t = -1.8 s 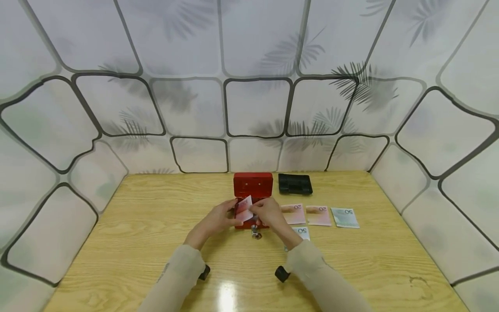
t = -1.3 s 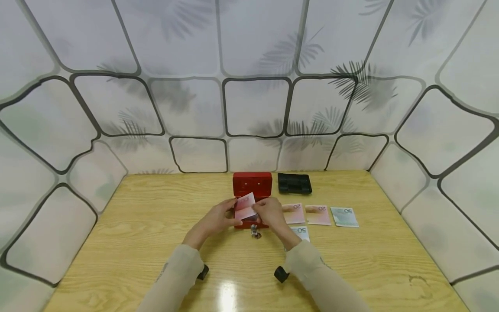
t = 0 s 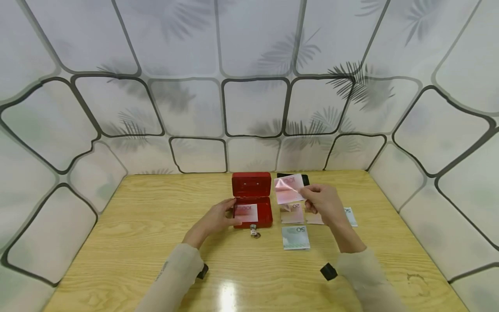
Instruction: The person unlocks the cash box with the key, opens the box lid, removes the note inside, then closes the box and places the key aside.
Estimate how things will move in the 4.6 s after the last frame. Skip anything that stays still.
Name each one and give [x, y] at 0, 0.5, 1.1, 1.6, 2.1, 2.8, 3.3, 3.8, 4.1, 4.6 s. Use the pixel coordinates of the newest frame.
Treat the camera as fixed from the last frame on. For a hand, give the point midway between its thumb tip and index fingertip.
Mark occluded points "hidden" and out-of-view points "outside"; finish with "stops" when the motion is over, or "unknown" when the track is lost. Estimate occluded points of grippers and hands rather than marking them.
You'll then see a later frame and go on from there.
pink 100 banknote: [289, 189] [329, 196] [342, 215] [328, 230] [322, 235] stops
right hand: [299, 192] [340, 199] [353, 218] [339, 233] [332, 239] [333, 241] [333, 241] [336, 227] [326, 216] [299, 206]

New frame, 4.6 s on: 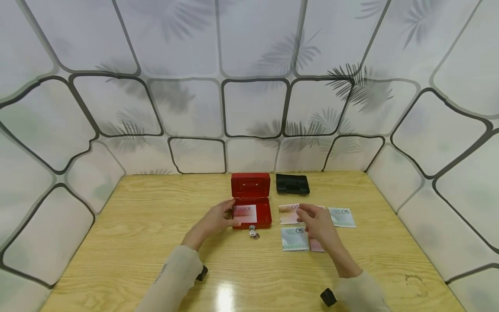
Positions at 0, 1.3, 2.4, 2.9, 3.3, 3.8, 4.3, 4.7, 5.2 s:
pink 100 banknote: [245, 213] [245, 213] [244, 212] [246, 211] [248, 205] [258, 199] [283, 195] [313, 199] [348, 208]
right hand: [298, 207] [254, 222] [253, 210] [253, 209] [257, 203] [267, 197] [292, 193] [321, 196] [359, 204]

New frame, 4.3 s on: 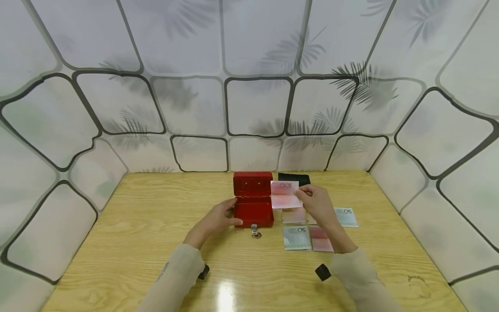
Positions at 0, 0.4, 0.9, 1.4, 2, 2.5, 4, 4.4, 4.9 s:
pink 100 banknote: [285, 194] [314, 199] [350, 208] [372, 225] [357, 241] stops
right hand: [294, 192] [324, 196] [363, 204] [384, 221] [367, 236] [364, 237] [365, 222] [347, 196] [326, 182]

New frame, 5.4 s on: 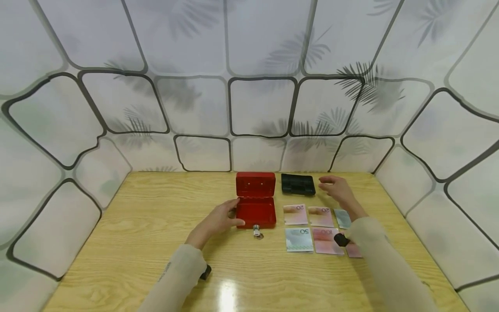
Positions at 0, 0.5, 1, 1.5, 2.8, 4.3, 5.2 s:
black coin tray: [298, 185] [297, 184] [297, 184] [297, 184] [302, 185] [263, 208] [256, 209]
right hand: [318, 181] [310, 184] [306, 185] [305, 187] [311, 187] [273, 208] [266, 209]

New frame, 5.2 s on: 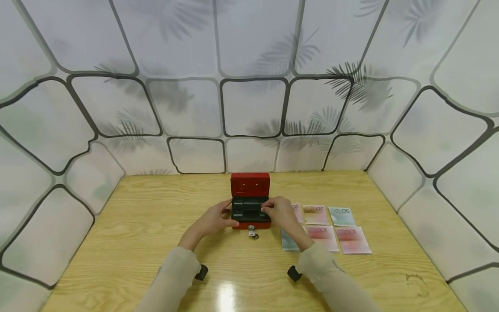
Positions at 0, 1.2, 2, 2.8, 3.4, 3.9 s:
red cash box lid: [250, 185] [250, 185] [250, 185] [250, 184] [250, 190] [250, 200]
left hand: [237, 209] [238, 213] [229, 204] [231, 177] [233, 187] [235, 201]
right hand: [260, 209] [261, 210] [267, 200] [264, 173] [264, 185] [265, 201]

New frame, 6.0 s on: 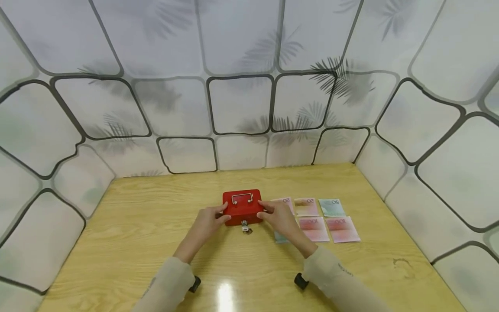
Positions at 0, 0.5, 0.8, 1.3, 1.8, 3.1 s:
right hand: [258, 207] [250, 224] [243, 230] [240, 233] [243, 230] [245, 236]

